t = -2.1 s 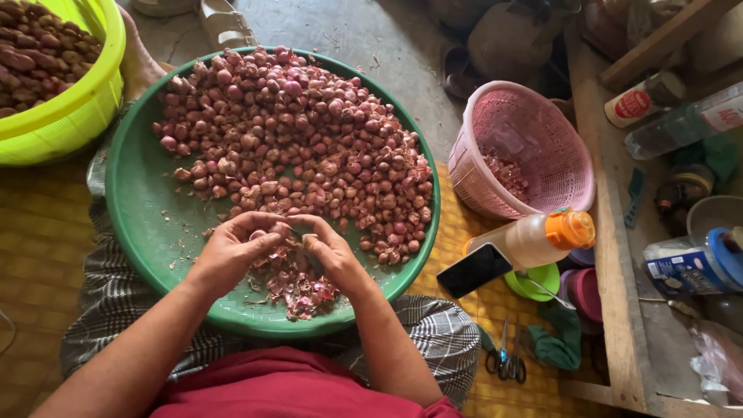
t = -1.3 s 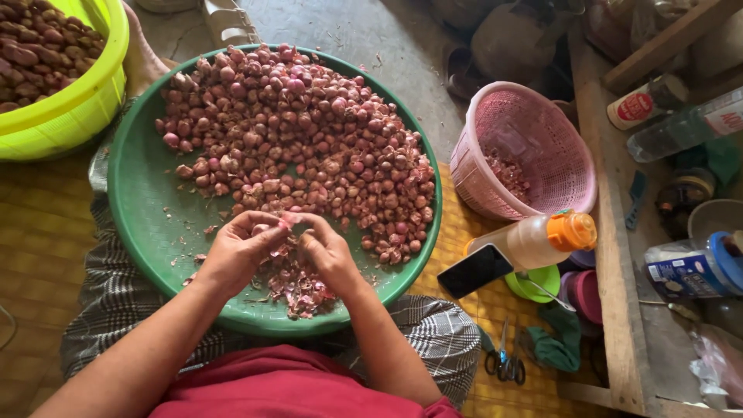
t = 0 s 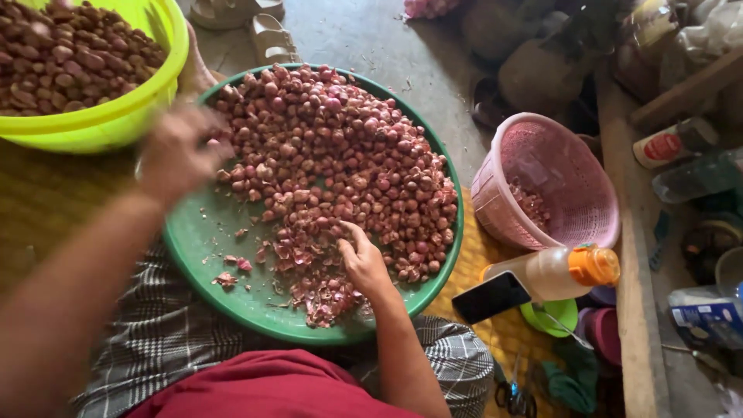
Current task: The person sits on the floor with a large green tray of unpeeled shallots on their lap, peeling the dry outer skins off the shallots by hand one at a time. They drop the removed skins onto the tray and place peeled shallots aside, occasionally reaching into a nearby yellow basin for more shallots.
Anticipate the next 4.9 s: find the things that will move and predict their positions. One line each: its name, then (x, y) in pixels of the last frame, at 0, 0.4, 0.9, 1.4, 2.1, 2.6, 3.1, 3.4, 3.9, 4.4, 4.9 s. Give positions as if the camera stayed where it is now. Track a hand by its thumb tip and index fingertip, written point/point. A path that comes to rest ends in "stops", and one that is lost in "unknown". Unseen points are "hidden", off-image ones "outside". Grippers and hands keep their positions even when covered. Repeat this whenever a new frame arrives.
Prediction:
small reddish shallot: hidden (272, 211) (310, 246) (313, 245) (312, 242) (310, 241) (304, 247) (314, 248) (310, 254) hidden hidden
left hand: (231, 152)/(219, 126) (282, 218)/(283, 208) (309, 248)/(311, 241) (305, 244)/(303, 234) (305, 245)/(306, 235) (304, 241)/(304, 234) (305, 249)/(305, 244) (309, 249)/(310, 239) (312, 258)/(310, 255) (273, 221)/(276, 213) (292, 225)/(289, 222)
right hand: (344, 244)/(342, 226) (333, 245)/(328, 231) (322, 250)/(319, 250) (327, 254)/(317, 241) (332, 256)/(323, 237) (328, 256)/(320, 234) (316, 256)/(315, 248) (335, 256)/(327, 236) (323, 260)/(317, 248) (343, 249)/(336, 232) (341, 248)/(332, 234)

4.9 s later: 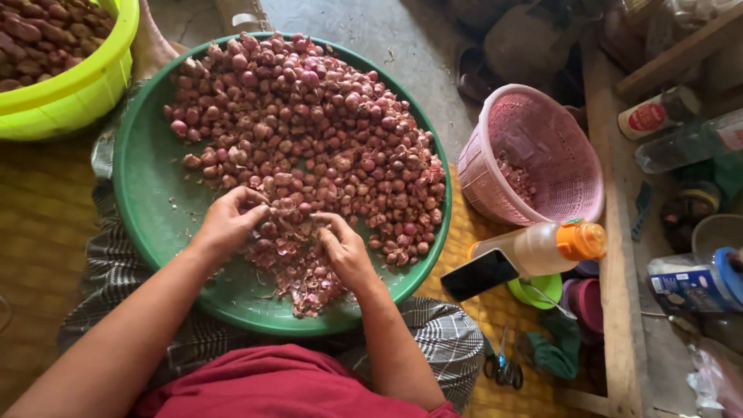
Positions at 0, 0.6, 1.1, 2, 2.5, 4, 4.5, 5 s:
small knife blade: hidden (309, 229) (342, 212) (329, 222) (324, 228) (301, 226) stops
small reddish shallot: (266, 204) (294, 233) (263, 228) hidden hidden hidden hidden hidden
small pink shallot: hidden hidden hidden hidden (274, 216) (295, 221) stops
left hand: (270, 208)/(267, 204) (292, 232)/(290, 230) (260, 208)/(275, 210) (81, 38)/(56, 14) (280, 225)/(275, 212) (289, 224)/(292, 218) (294, 231)/(294, 225) (283, 225)/(288, 218)
right hand: (321, 230)/(312, 216) (298, 241)/(303, 208) (321, 222)/(324, 204) (320, 227)/(323, 209) (315, 233)/(316, 213) (306, 234)/(303, 219) (304, 235)/(304, 224) (307, 241)/(301, 224)

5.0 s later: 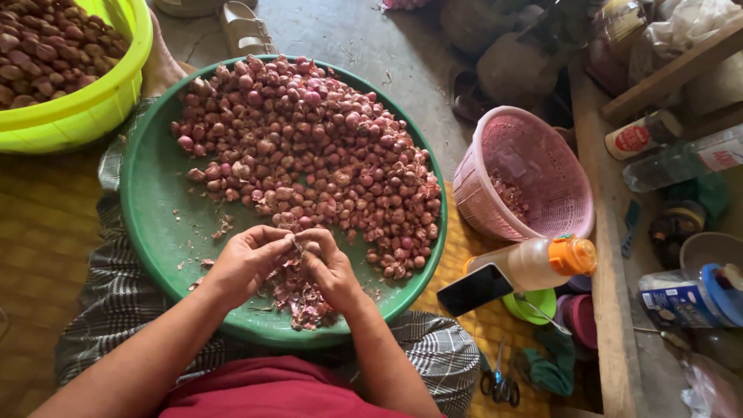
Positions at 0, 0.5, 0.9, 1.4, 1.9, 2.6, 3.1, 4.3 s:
small purple shallot: hidden hidden hidden hidden hidden (266, 249) (293, 251) (289, 247)
left hand: (281, 240)/(287, 233) (281, 240)/(290, 232) (283, 243)/(293, 238) (280, 244)/(288, 236) (276, 241)/(284, 235) (264, 261)/(265, 247) (287, 258)/(287, 257) (286, 247)/(285, 245)
right hand: (305, 255)/(300, 239) (317, 251)/(309, 230) (314, 251)/(302, 238) (312, 256)/(300, 239) (316, 256)/(303, 236) (325, 243)/(314, 232) (292, 265)/(293, 250) (298, 255)/(296, 242)

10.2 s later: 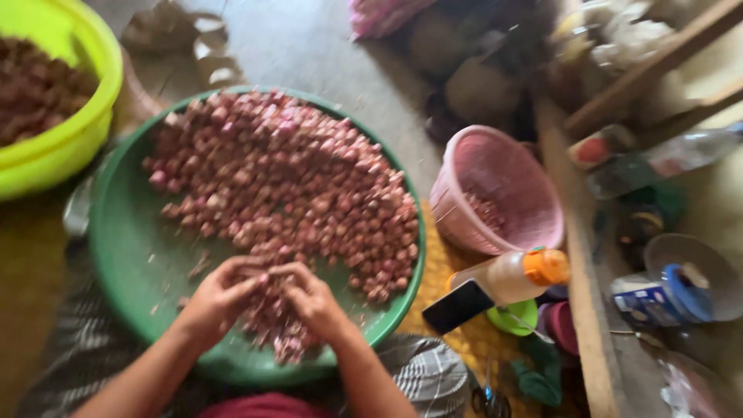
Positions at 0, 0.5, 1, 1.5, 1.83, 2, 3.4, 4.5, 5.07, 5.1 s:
small knife blade: (271, 276) (271, 273) hidden hidden hidden hidden hidden hidden (289, 266) (286, 265)
round pink shallot: hidden hidden hidden hidden hidden hidden hidden (246, 233) (279, 268) (274, 270)
left hand: (255, 280)/(260, 263) (257, 271)/(257, 267) (268, 275)/(262, 274) (158, 167)/(129, 142) (265, 301)/(278, 287) (258, 331)/(264, 320) (261, 278)/(263, 275) (241, 237)/(250, 224) (273, 273)/(271, 271) (273, 271)/(270, 270)
right hand: (285, 285)/(272, 271) (279, 283)/(270, 269) (283, 281)/(278, 272) (324, 263)/(316, 254) (332, 261)/(323, 249) (328, 265)/(319, 254) (290, 276)/(279, 263) (297, 271)/(288, 255) (284, 274)/(281, 272) (284, 272)/(279, 268)

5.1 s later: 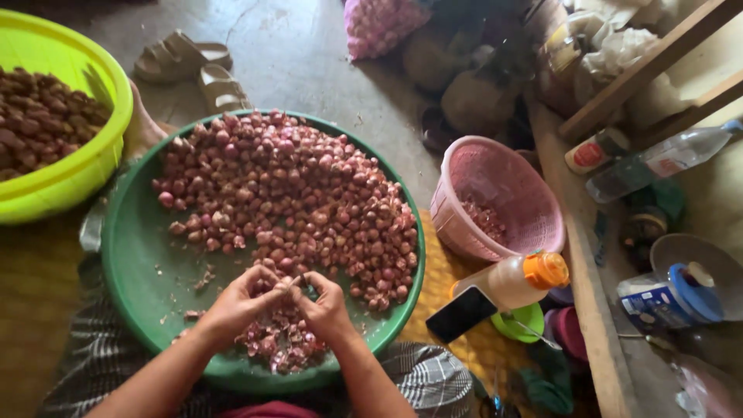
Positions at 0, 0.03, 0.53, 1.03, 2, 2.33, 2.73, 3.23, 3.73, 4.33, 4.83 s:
left hand: (280, 288)/(278, 287) (279, 286)/(277, 285) (273, 281)/(271, 276) (277, 284)/(272, 280) (277, 284)/(285, 277) (277, 286)/(290, 285) (277, 285)/(290, 295) (281, 300)/(280, 287) (278, 296)/(283, 286) (209, 234)/(217, 219) (279, 291)/(277, 288)
right hand: (290, 288)/(287, 287) (290, 287)/(286, 283) (298, 289)/(284, 268) (290, 292)/(281, 280) (303, 286)/(292, 273) (283, 302)/(287, 275) (292, 295)/(294, 278) (293, 297)/(282, 285) (303, 289)/(291, 278) (315, 283)/(316, 268) (284, 299)/(287, 285)

